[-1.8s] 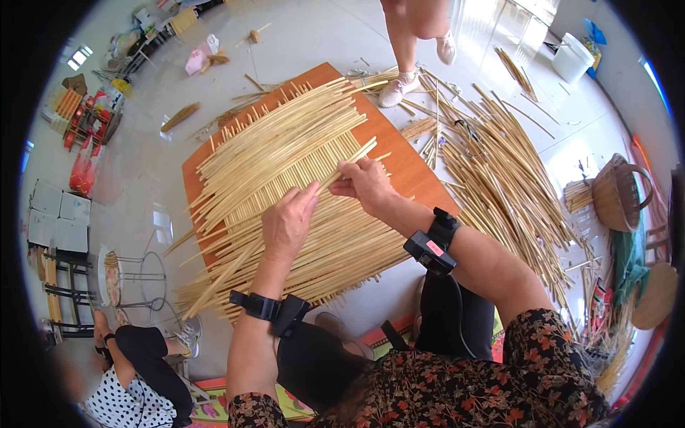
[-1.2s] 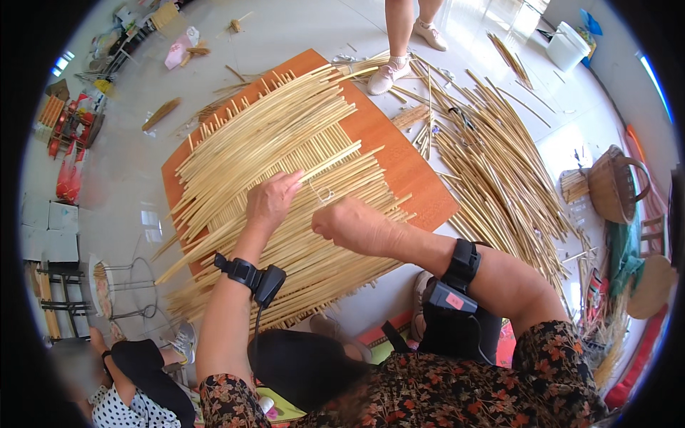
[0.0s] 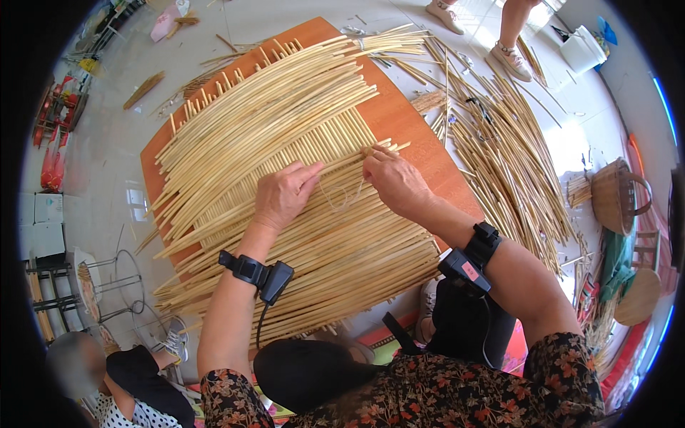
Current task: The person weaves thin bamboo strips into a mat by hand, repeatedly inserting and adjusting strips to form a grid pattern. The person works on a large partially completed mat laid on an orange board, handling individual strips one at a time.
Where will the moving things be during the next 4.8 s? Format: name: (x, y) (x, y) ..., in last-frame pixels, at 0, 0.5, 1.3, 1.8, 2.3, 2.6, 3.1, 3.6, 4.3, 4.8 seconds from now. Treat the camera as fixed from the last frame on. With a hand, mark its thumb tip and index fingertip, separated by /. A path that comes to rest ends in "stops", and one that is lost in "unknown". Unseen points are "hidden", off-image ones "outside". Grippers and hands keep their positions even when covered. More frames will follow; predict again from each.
pair of thin bamboo strips: (289, 180) (290, 181) (270, 179) (255, 206) (257, 224) (257, 226) (259, 225) (267, 234) (273, 233) (280, 235)
needle with white thread: (344, 197) (344, 199) (339, 200) hidden hidden hidden hidden hidden hidden (349, 227)
left hand: (316, 178)/(320, 166) (318, 177)/(321, 166) (305, 166)/(303, 156) (287, 193)/(282, 173) (288, 198)/(274, 191) (290, 200)/(279, 196) (294, 198)/(281, 194) (306, 203)/(296, 198) (311, 200)/(301, 202) (318, 200)/(308, 202)
right hand: (377, 175)/(370, 174) (379, 179)/(369, 172) (373, 172)/(371, 170) (340, 212)/(345, 215) (346, 221)/(345, 219) (347, 224)/(347, 219) (349, 223)/(350, 221) (353, 222)/(352, 224) (352, 216)/(352, 212) (349, 206)/(351, 204)

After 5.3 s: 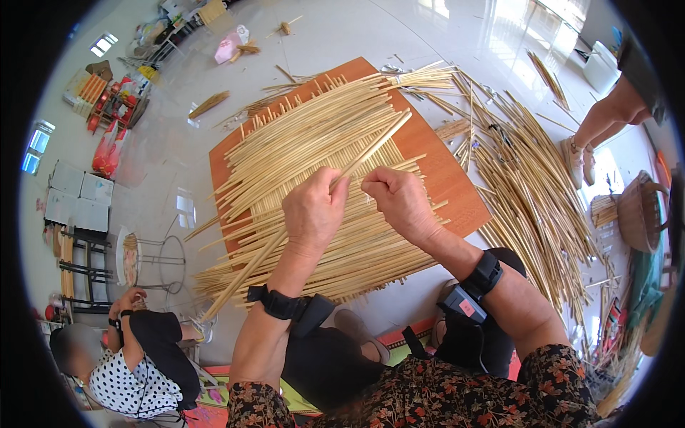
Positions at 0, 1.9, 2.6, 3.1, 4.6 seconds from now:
pair of thin bamboo strips: (317, 200) (318, 204) (327, 201) (332, 202) (324, 183)
needle with white thread: (366, 200) (366, 199) (371, 189) (374, 185) (360, 132)
left hand: (346, 180)/(338, 179) (350, 182)/(339, 187) (362, 181)/(350, 186) (366, 184)/(360, 181) (369, 173)/(358, 173)
right hand: (366, 185)/(367, 188) (368, 184)/(368, 186) (371, 153)/(369, 180) (373, 159)/(371, 180) (331, 106)/(336, 112)

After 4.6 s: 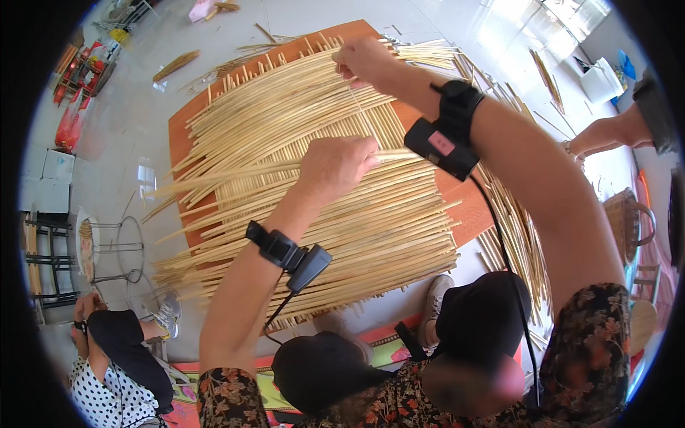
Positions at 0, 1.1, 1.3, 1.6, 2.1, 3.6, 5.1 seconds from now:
needle with white thread: (356, 104) (350, 121) (349, 124) (350, 125) (347, 129) (360, 232) (372, 194)
left hand: (368, 157)/(353, 156) (347, 156)/(339, 151) (346, 158)/(338, 154) (342, 158)/(338, 154) (339, 170)/(343, 152) (346, 200)/(339, 159) (297, 148)/(299, 139)
right hand: (324, 68)/(329, 77) (355, 138)/(357, 142) (356, 128)/(358, 135) (354, 125)/(355, 133) (344, 114)/(351, 128) (340, 311)/(350, 302) (363, 285)/(358, 265)

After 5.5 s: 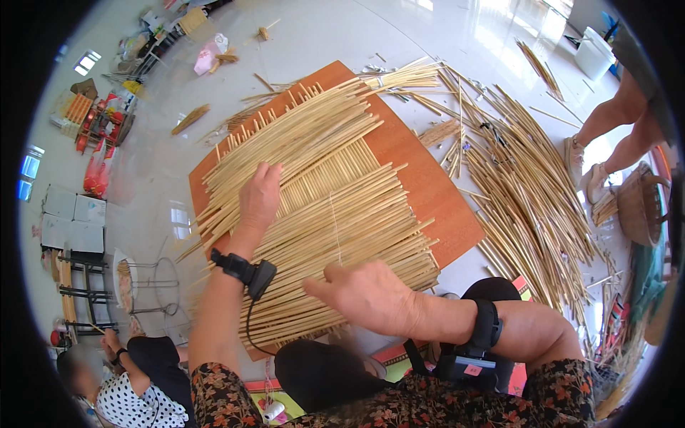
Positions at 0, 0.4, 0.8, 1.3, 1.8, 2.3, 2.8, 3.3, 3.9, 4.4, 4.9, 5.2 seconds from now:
pair of long bamboo strips: (280, 180) (301, 232) (298, 261) (297, 261) (293, 248) (297, 219) (295, 225) (292, 234) (260, 247) (267, 233) (258, 239) (264, 236)
left hand: (277, 179)/(281, 172) (278, 258)/(291, 264) (272, 299)/(290, 302) (272, 302)/(284, 306) (105, 236)/(112, 227) (187, 259)/(197, 255) (195, 261)/(210, 268) (222, 261)/(248, 251) (272, 239)/(282, 229) (269, 236)/(280, 226) (259, 246)/(270, 233) (231, 251)/(242, 241)
right hand: (338, 294)/(325, 283) (321, 233)/(321, 232) (312, 235)/(306, 236) (301, 242)/(299, 247) (320, 223)/(316, 231) (340, 203)/(336, 212) (331, 208)/(325, 207) (330, 208)/(324, 211) (366, 181)/(361, 188) (385, 168)/(380, 171) (388, 164)/(379, 168) (360, 175)/(350, 174)

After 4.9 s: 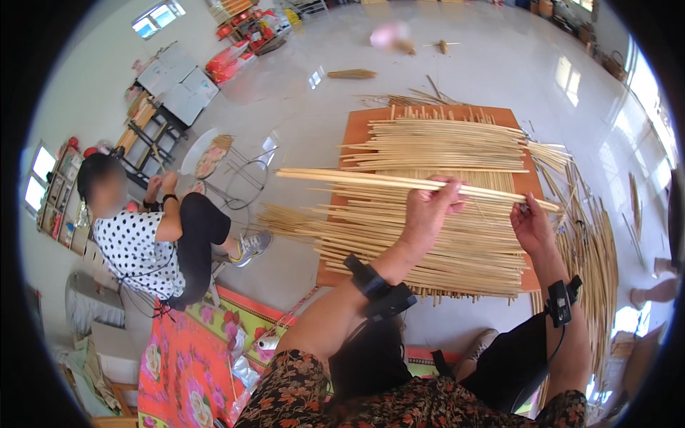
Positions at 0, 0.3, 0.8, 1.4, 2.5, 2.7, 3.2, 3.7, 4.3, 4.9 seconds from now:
pair of long bamboo strips: (426, 185) (445, 183) (469, 183) (469, 186) (446, 177) (442, 175) (443, 178) (462, 181) (463, 184) (462, 189)
left hand: (456, 182)/(460, 181) (422, 174)/(426, 175) (416, 170)/(420, 174) (417, 172)/(419, 178) (408, 164)/(414, 161) (404, 162)/(409, 158) (403, 164)/(408, 163) (402, 166)/(407, 165) (408, 170)/(414, 170) (416, 175)/(420, 175)
right hand: (530, 194)/(522, 194) (520, 187)/(512, 183) (527, 184)/(522, 181) (534, 184)/(528, 188) (544, 195)/(538, 198) (545, 196)/(540, 198) (542, 196)/(538, 200) (542, 191)/(536, 195) (543, 190)/(535, 193) (539, 193)/(533, 199)

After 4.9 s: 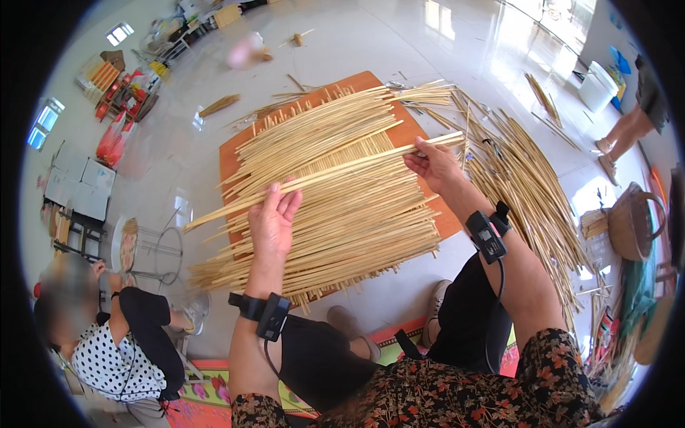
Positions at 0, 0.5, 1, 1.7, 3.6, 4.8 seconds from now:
left hand: (273, 185)/(279, 181) (247, 185)/(256, 179) (245, 184)/(256, 183) (247, 186)/(256, 183) (236, 186)/(244, 183) (269, 186)/(274, 181)
right hand: (417, 138)/(414, 146) (429, 139)/(426, 145) stops

